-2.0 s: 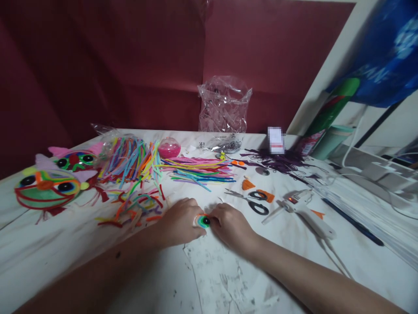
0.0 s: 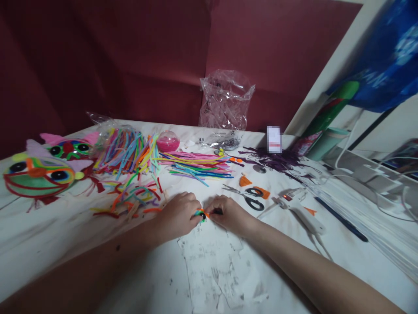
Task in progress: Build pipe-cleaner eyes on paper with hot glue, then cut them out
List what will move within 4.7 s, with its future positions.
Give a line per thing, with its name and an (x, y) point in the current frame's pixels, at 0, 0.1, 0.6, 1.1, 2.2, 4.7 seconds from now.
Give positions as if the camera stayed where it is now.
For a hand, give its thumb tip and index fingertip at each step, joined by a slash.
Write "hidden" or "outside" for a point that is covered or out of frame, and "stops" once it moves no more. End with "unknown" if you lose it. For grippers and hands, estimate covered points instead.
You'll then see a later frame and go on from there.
left hand: (199, 214)/(199, 215) (199, 215)/(199, 216) (200, 216)/(199, 219) (199, 215)/(200, 219) (199, 215)/(200, 218) (188, 208)/(193, 214)

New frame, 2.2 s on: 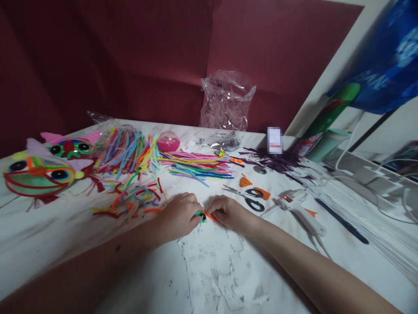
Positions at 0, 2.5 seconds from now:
left hand: (200, 216)/(200, 219) (188, 208)/(193, 215)

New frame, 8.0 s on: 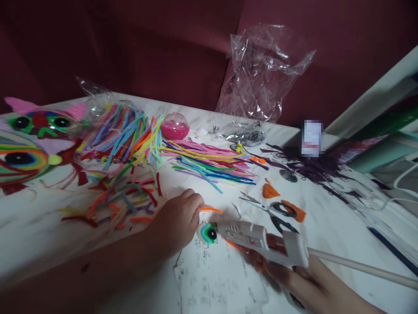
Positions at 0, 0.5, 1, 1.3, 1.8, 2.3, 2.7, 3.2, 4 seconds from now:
white hot glue gun: (269, 244) (270, 245) (270, 245) (270, 245) (270, 245) (271, 242) (263, 245) (253, 248) (254, 248)
right hand: (261, 259)/(252, 259) (261, 260)/(251, 253) (263, 260)/(257, 265) (264, 262)/(258, 265) (262, 262)/(253, 260) (267, 254)/(262, 265) (257, 258)/(251, 260) (248, 267)/(240, 259) (248, 273)/(240, 265)

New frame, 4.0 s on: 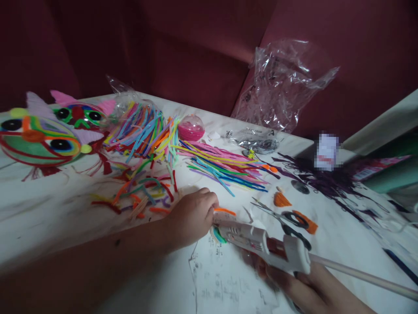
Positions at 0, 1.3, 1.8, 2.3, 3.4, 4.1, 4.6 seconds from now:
white hot glue gun: (270, 249) (278, 243) (317, 248) (346, 256) (360, 286) stops
orange pipe cleaner: (224, 210) (224, 211) (222, 209) (224, 209) (231, 226) stops
left hand: (208, 208)/(214, 213) (207, 207)/(214, 213) (209, 204)/(214, 212) (210, 201)/(216, 208) (220, 210)/(227, 220) (217, 210)/(226, 220) (218, 213)/(224, 222)
right hand: (264, 272)/(254, 264) (270, 259)/(261, 259) (301, 266)/(286, 281) (361, 282)/(339, 256) (250, 246)/(237, 244) (250, 247)/(238, 245) (245, 248)/(231, 245)

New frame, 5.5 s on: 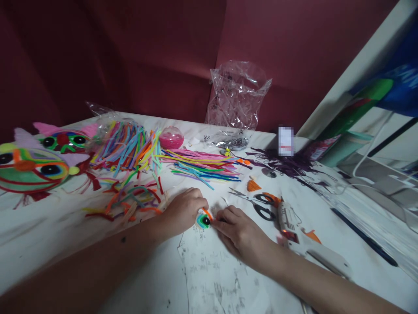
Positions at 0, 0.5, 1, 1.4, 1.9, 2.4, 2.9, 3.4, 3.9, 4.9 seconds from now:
left hand: (199, 207)/(206, 214) (198, 209)/(203, 216) (198, 209)/(202, 217) (199, 211)/(201, 219) (192, 209)/(194, 217) (188, 211)/(190, 218) (188, 213)/(193, 218) (187, 214)/(191, 220) (189, 214)/(191, 222) (193, 216)/(200, 221)

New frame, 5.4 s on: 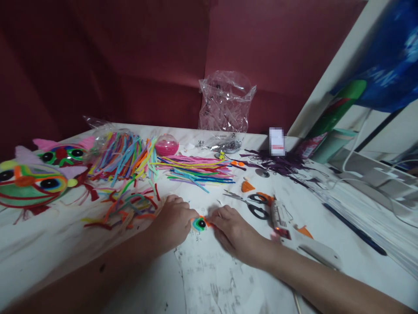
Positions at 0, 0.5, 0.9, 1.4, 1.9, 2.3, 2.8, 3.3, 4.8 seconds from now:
white hot glue gun: (290, 229) (290, 229) (290, 229) (290, 229) (290, 229) (290, 229) (290, 229) hidden (247, 254)
orange pipe cleaner: (202, 218) (202, 218) (192, 218) (188, 221) (187, 224) (187, 223) (190, 221) (194, 218) (194, 218)
left hand: (189, 220)/(196, 225) (188, 220)/(197, 222) (184, 218)/(192, 218) (178, 225)/(185, 229) (181, 222)/(189, 229) (181, 221)/(188, 227) (181, 224)/(185, 231) (180, 222)/(182, 233) (185, 223)/(185, 233)
right hand: (215, 229)/(205, 225) (212, 229)/(200, 217) (207, 231)/(195, 221) (205, 230)/(193, 223) (206, 230)/(194, 221) (207, 229)/(194, 221) (208, 229)/(195, 221) (246, 209)/(242, 210) (242, 271)/(230, 262)

